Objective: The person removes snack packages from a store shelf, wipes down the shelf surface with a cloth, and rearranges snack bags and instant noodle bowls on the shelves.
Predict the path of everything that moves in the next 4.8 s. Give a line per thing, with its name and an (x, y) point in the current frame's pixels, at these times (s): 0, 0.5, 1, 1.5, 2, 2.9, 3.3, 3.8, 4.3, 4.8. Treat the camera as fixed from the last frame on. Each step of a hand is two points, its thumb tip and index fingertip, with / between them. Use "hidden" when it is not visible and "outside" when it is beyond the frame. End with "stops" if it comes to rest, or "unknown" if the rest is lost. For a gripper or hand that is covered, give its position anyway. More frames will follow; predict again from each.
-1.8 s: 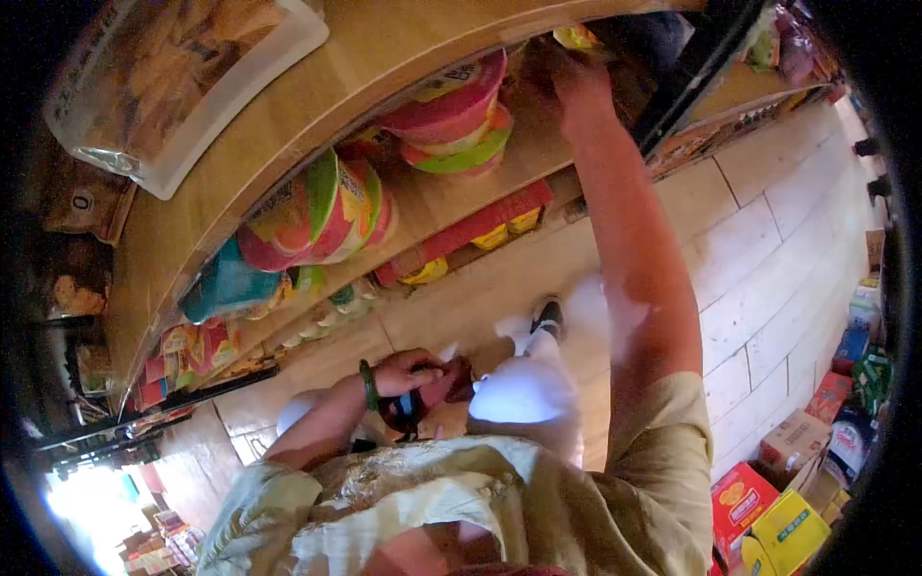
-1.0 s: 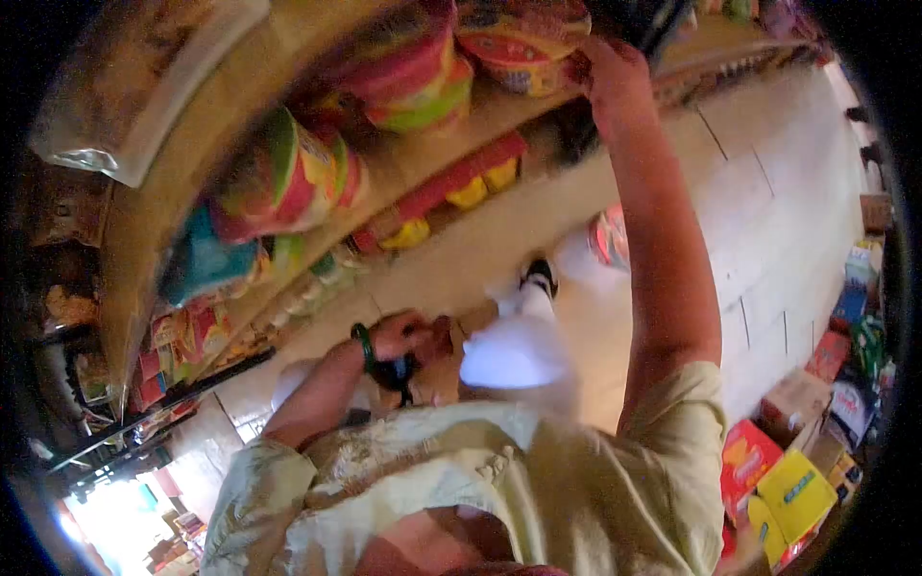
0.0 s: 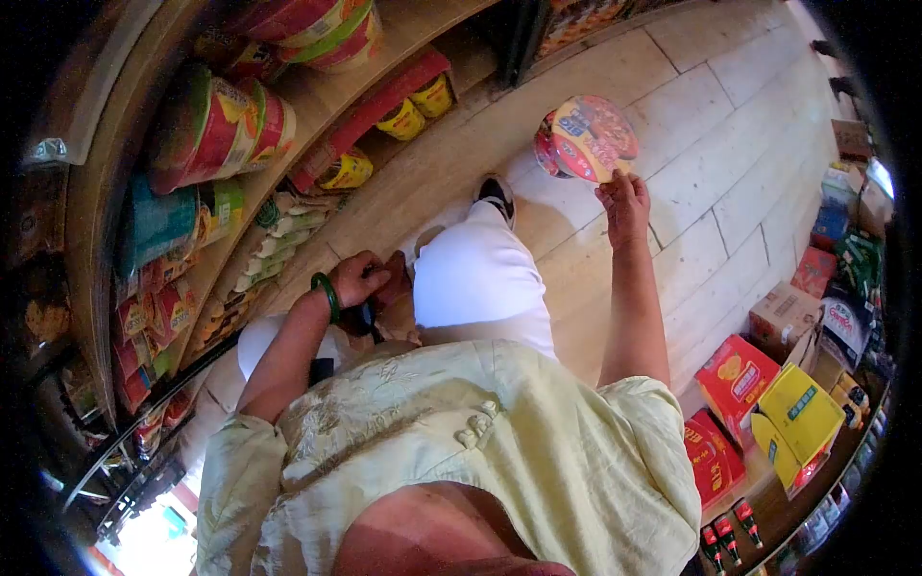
reddish-brown cleaning cloth: (386, 284) (377, 271) (331, 260) (332, 340) (381, 308) outside outside outside outside outside
left hand: (385, 275)/(380, 269) (357, 255)/(362, 251) (285, 268)/(290, 239) (241, 363)/(271, 330) (272, 284)/(268, 254) (338, 287)/(343, 275) (327, 284)/(328, 285) (341, 280)/(343, 268) (343, 280)/(343, 277) (338, 286)/(334, 286)
right hand: (621, 173)/(620, 176) (637, 217)/(634, 219) (523, 243)/(513, 225) (374, 268)/(351, 275) (400, 239)/(353, 250) outside outside outside (438, 43)/(431, 13) outside

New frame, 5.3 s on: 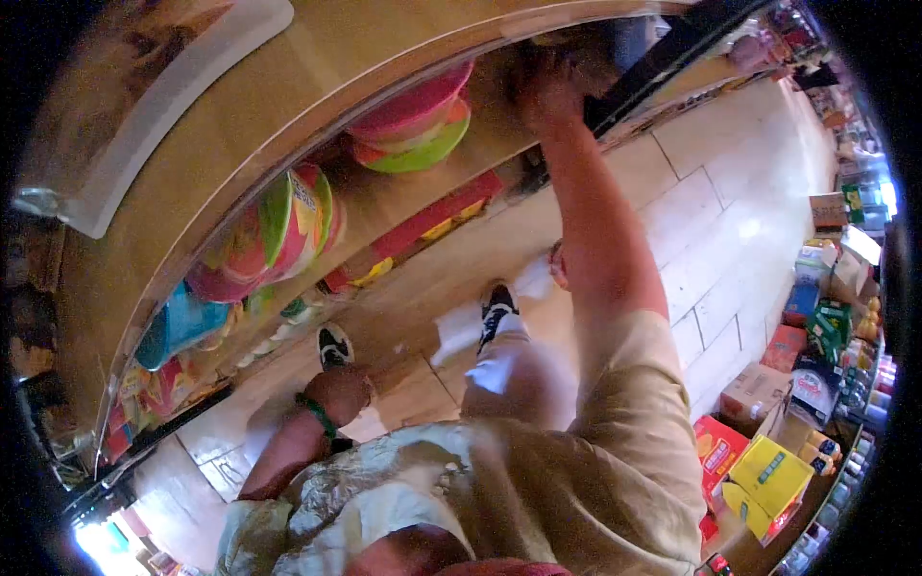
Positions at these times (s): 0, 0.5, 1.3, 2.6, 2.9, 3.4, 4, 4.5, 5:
reddish-brown cleaning cloth: (536, 72) (537, 81) (502, 91) (491, 158) (452, 207) (368, 338) (351, 350) (372, 358) (370, 374)
left hand: (370, 390)/(368, 387) (353, 404)/(352, 387) (351, 392)/(350, 386) (364, 395)/(354, 380) (355, 387)/(352, 375) (333, 349)/(326, 326) (337, 330)/(359, 323) (369, 328)/(379, 320) (373, 340)/(382, 328)
right hand: (517, 75)/(540, 54) (516, 110)/(548, 79) (486, 123)/(473, 106) (479, 185)/(469, 159) (410, 223)/(422, 214) (368, 336)/(355, 316) (502, 321)/(491, 303) (632, 295)/(621, 303) (629, 294)/(622, 300)

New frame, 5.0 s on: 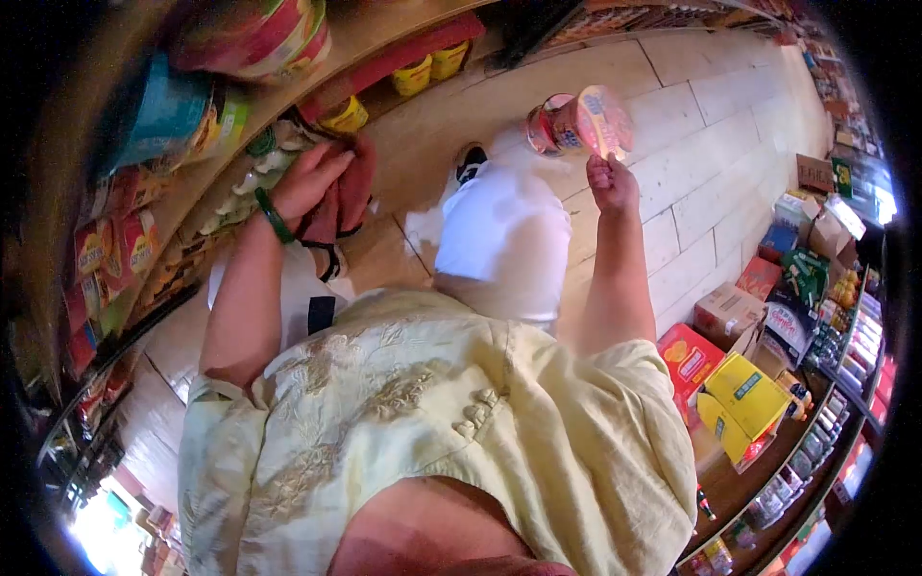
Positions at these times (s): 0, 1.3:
red and yellow instant noodle bowl: (602, 124) outside
right hand: (608, 152)/(601, 157) outside

